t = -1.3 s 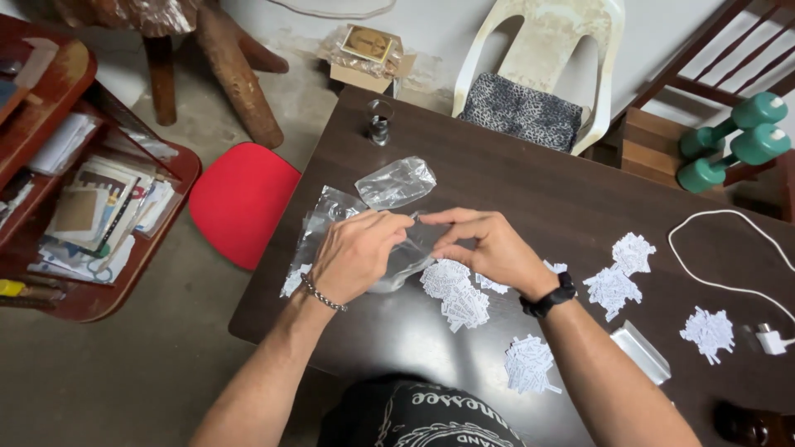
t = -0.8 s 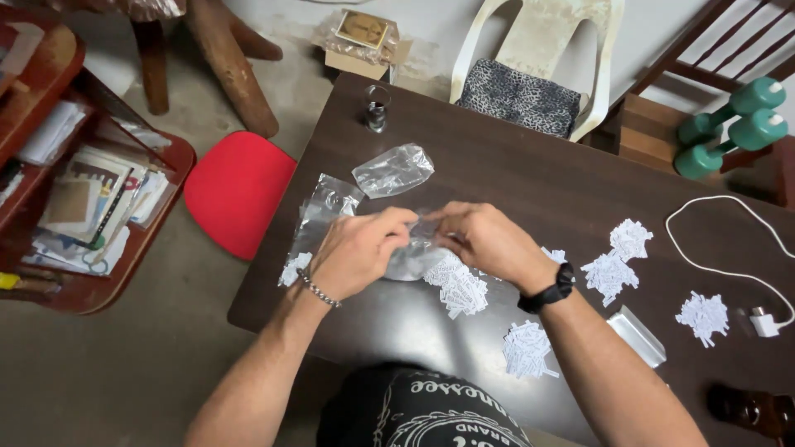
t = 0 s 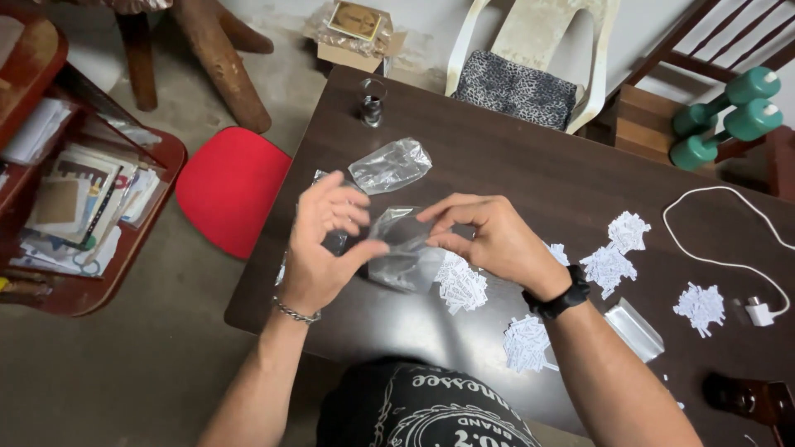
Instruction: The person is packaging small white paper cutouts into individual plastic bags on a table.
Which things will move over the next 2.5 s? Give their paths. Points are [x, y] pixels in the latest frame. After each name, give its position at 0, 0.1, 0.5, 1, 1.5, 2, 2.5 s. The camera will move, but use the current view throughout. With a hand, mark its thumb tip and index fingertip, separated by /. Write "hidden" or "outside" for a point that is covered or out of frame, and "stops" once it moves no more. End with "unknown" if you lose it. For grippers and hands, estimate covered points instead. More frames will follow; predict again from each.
clear plastic bag with white paper cutouts: [405, 251] [406, 249] [433, 230] [416, 240] [406, 303] [331, 274] [324, 237]
left hand: [387, 246]/[337, 174] [399, 278]/[358, 185] [433, 267]/[423, 252] [410, 260]/[404, 245] [394, 303]/[396, 280] [317, 315]/[312, 301] [303, 259]/[275, 236]
right hand: [426, 244]/[427, 241] [427, 248]/[427, 242] [459, 201]/[462, 199] [418, 296]/[416, 277] [405, 284]/[408, 263] [343, 207]/[344, 199] [419, 247]/[424, 244]

